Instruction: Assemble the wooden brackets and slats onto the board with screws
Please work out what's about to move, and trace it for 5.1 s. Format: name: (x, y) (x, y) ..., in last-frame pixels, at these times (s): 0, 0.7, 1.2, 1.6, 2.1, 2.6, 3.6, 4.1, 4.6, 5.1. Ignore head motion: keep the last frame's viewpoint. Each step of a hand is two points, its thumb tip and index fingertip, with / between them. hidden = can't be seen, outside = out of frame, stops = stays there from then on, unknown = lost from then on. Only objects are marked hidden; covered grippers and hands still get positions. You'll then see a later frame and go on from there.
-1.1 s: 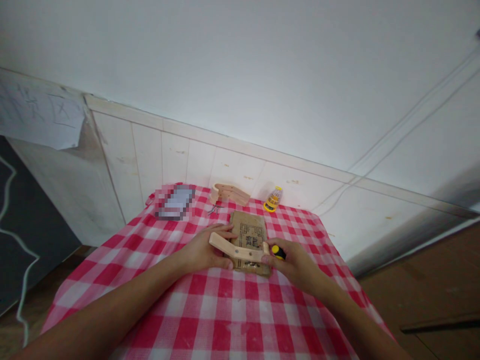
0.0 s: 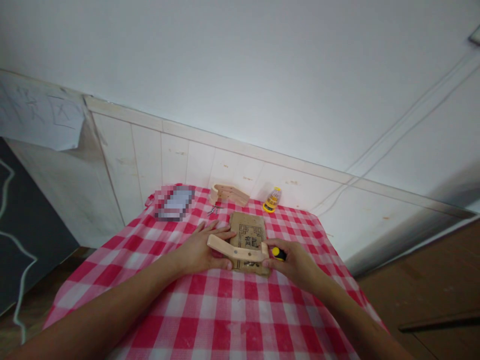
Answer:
yellow and black screwdriver: (278, 253) (261, 222) (247, 232) (247, 231) (249, 228) (249, 227) (245, 234) (247, 231) (248, 232) (261, 225)
left hand: (232, 268)/(234, 234) (230, 256)/(230, 245) (230, 254)/(230, 246) (229, 254)/(229, 245) (229, 255)/(229, 246) (229, 255)/(229, 246) (229, 255)/(230, 247) (229, 255)/(230, 247) (230, 256)/(230, 249) (231, 255)/(230, 245)
right hand: (265, 262)/(259, 250) (251, 218)/(248, 214) (239, 231)/(237, 226) (240, 231)/(238, 225) (244, 223)/(243, 221) (247, 219)/(247, 221) (240, 234)/(236, 224) (235, 232)/(244, 230) (234, 232)/(253, 233) (254, 221)/(263, 217)

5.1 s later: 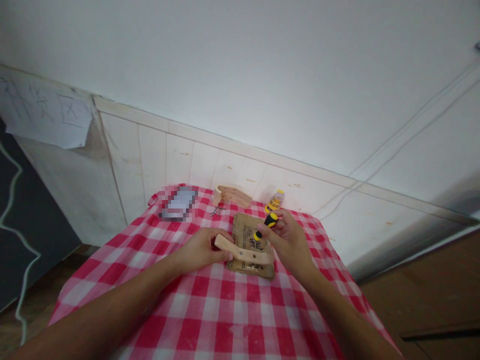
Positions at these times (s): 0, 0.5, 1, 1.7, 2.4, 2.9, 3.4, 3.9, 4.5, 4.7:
yellow and black screwdriver: (265, 227) (269, 237) (266, 238) (268, 240) (283, 258) stops
left hand: (233, 257)/(233, 246) (233, 255)/(232, 246) (234, 256)/(232, 247) (233, 262)/(233, 239) (234, 260)/(232, 248) (233, 260)/(232, 247) (234, 270)/(239, 240) (232, 272)/(238, 236) stops
right hand: (258, 224)/(266, 220) (263, 235)/(268, 231) (263, 242)/(260, 230) (255, 242)/(270, 237) (268, 260)/(266, 250) (267, 262)/(265, 253) (268, 263)/(265, 255) (267, 261)/(263, 252) stops

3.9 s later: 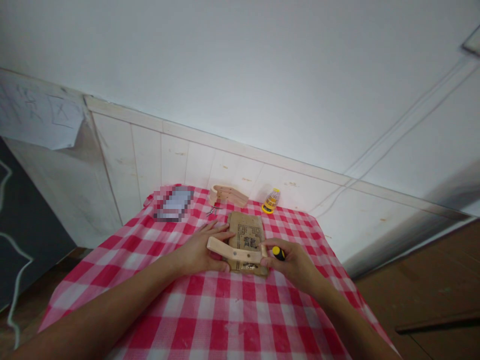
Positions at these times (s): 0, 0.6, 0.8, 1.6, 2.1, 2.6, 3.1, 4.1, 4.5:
yellow and black screwdriver: (278, 253) (278, 252) (278, 253) (264, 264) (292, 229) (281, 242) (275, 225) (264, 226) (262, 229)
curved wooden hook bracket: (235, 253) (235, 253) (235, 253) (227, 251) stops
brown patterned board: (246, 243) (246, 243) (247, 243) (244, 260) (255, 261) (252, 272) (252, 264) stops
left hand: (227, 270)/(234, 235) (227, 269)/(232, 234) (227, 269)/(232, 234) (228, 239)/(228, 237) (236, 236)/(233, 237) (229, 235)/(225, 239) (212, 216)/(212, 218) (215, 221)/(216, 223) (214, 221)/(215, 224)
right hand: (262, 258)/(258, 250) (261, 258)/(257, 251) (261, 259)/(258, 249) (243, 264)/(246, 254) (277, 230)/(275, 226) (270, 246)/(275, 254) (268, 228)/(271, 229) (263, 227)/(267, 228) (261, 228)/(263, 229)

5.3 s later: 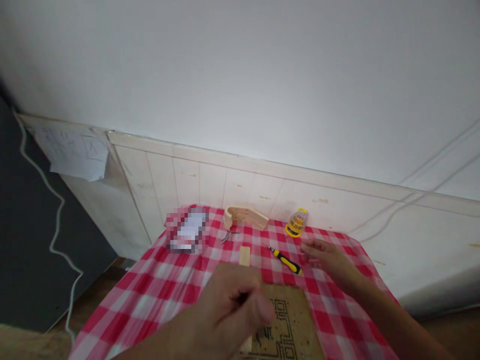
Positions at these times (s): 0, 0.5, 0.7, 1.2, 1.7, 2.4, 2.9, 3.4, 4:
curved wooden hook bracket: (245, 260) (245, 260) (245, 260) (245, 297) (244, 291) (251, 277) (260, 278) (256, 282) (265, 262)
brown patterned board: (283, 324) (283, 324) (283, 324) (277, 332) (277, 331) (273, 334) (280, 334) (280, 324) (268, 313)
curved wooden hook bracket: (247, 214) (247, 214) (248, 213) (294, 244) (262, 306) (267, 296) (276, 310) (266, 320) (261, 289)
right hand: (299, 243)/(301, 249) (263, 218)/(262, 212) (265, 216)/(263, 220) (312, 216)/(308, 222) (262, 265)/(265, 267) (266, 271)/(257, 266) (275, 274)/(265, 256) (290, 282)/(285, 268) (293, 280)/(295, 275)

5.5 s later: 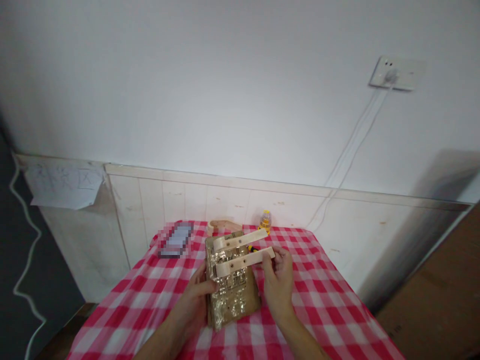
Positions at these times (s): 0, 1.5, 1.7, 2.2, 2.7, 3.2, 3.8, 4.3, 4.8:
curved wooden hook bracket: (240, 241) (239, 253) (238, 251) (235, 250) (237, 251) (236, 252) (241, 245) (240, 260) (241, 261)
brown patterned board: (233, 282) (227, 290) (226, 289) (225, 289) (227, 290) (228, 296) (226, 287) (228, 302) (230, 307)
curved wooden hook bracket: (245, 262) (240, 270) (239, 268) (237, 267) (239, 268) (237, 269) (241, 259) (242, 277) (240, 283)
left hand: (226, 281)/(223, 252) (230, 280)/(221, 258) (229, 276)/(221, 259) (228, 273)/(218, 261) (228, 274)/(218, 263) (228, 276)/(221, 265) (231, 264)/(232, 263) (227, 277)/(221, 267) (218, 293)/(213, 276)
right hand: (266, 250)/(269, 249) (244, 263)/(241, 252) (243, 264)/(240, 252) (243, 269)/(242, 253) (244, 265)/(241, 252) (243, 265)/(238, 252) (245, 261)/(241, 255) (245, 278)/(241, 277) (244, 281)/(239, 280)

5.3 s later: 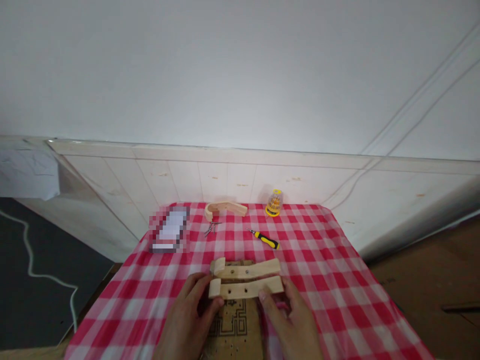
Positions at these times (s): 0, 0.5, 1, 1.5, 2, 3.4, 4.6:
right hand: (263, 287)/(263, 279) (263, 290)/(261, 292) (265, 288)/(262, 291) (264, 287)/(259, 286) (264, 289)/(260, 294) stops

